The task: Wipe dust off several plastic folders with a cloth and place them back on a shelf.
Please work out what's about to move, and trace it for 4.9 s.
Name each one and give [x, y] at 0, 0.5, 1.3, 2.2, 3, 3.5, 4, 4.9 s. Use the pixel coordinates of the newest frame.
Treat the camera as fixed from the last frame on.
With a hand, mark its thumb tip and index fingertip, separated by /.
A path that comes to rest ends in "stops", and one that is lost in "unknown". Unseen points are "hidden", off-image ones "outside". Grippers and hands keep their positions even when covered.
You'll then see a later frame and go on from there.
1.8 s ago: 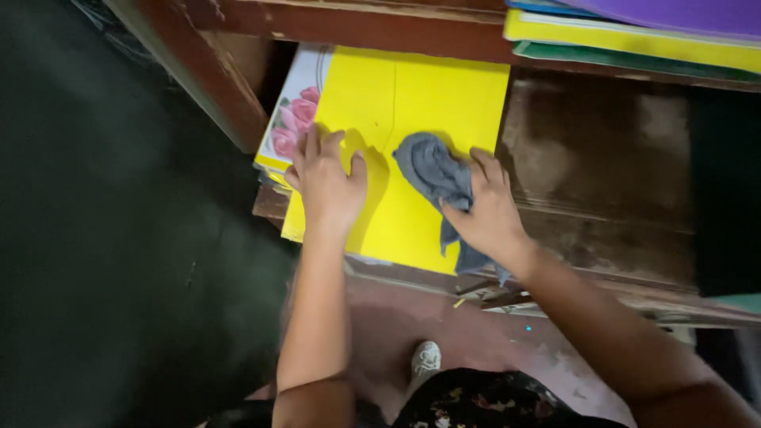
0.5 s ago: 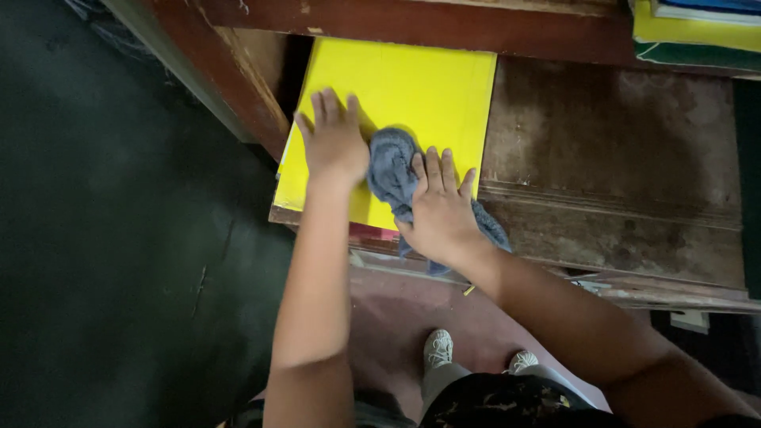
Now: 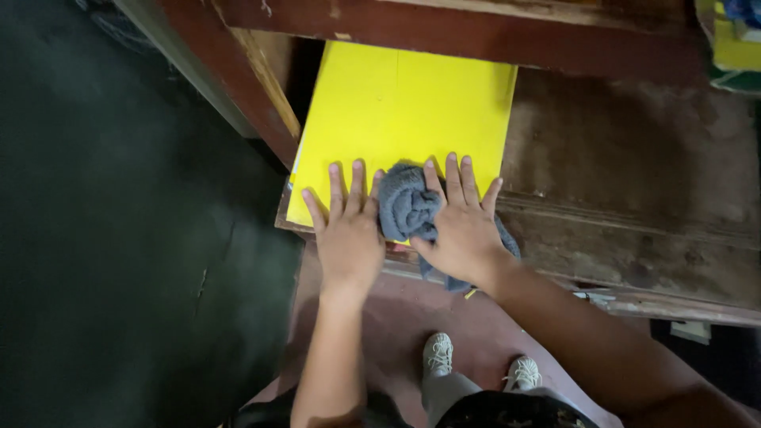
gray cloth: [414, 208] [417, 206] outside outside outside outside outside outside
yellow folder: [404, 133] [406, 133] [380, 125] stops
left hand: [370, 229]/[378, 174] [374, 225]/[382, 175] [637, 304]/[626, 275] outside outside outside outside outside
right hand: [410, 239]/[427, 162] [417, 237]/[432, 164] outside outside outside outside outside outside

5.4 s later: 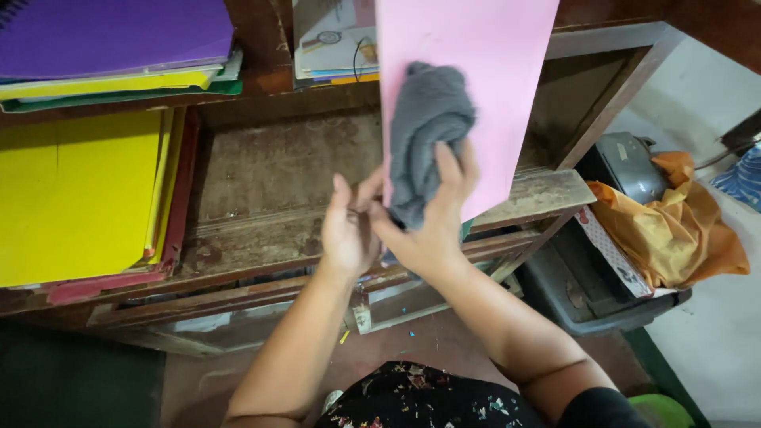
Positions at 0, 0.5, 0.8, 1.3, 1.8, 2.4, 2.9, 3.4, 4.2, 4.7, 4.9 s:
gray cloth: [426, 131] [740, 259] outside [550, 97] [474, 29] [479, 169] [467, 136] [389, 165] [508, 107] [454, 64] [423, 76]
pink envelope folder: [470, 89] [665, 130] [620, 128] [428, 109] [400, 103] [375, 88] [379, 89] [418, 74] [413, 97] [416, 108] [423, 107]
left hand: [337, 173]/[401, 150] [486, 152]/[471, 95] [482, 152]/[457, 106] [367, 191]/[345, 160] [342, 185]/[315, 144] [322, 163]/[293, 127] [318, 157]/[288, 119] [351, 157]/[322, 118] [356, 166]/[330, 133] [351, 178]/[333, 144] [351, 181]/[332, 147]
right hand: [378, 210]/[441, 144] [712, 213]/[713, 201] [662, 240]/[659, 223] [516, 159]/[535, 123] [462, 70]/[480, 11] [453, 199]/[478, 177] [440, 162]/[484, 131] [389, 202]/[389, 170] [476, 140]/[501, 105] [449, 69]/[460, 7] [402, 122]/[406, 68]

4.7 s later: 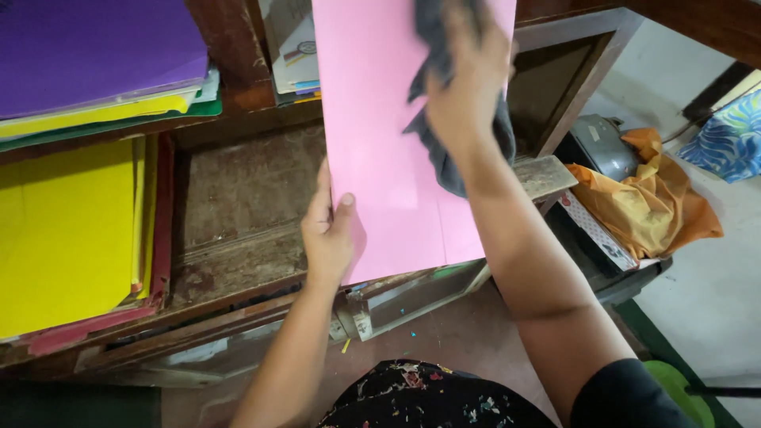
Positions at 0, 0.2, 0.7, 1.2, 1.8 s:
gray cloth: [438, 71] [409, 87] [457, 69] [374, 134] [407, 134]
pink envelope folder: [404, 119] [410, 117] [414, 120] [383, 73] [357, 47]
left hand: [347, 196]/[324, 163] [346, 199]/[323, 166] [352, 204]/[336, 174] [360, 187]/[336, 179] [455, 210]/[422, 156]
right hand: [433, 77]/[438, 16] [392, 134]/[391, 81] [443, 105]/[453, 48] [388, 171]/[373, 149] [430, 166]/[415, 134]

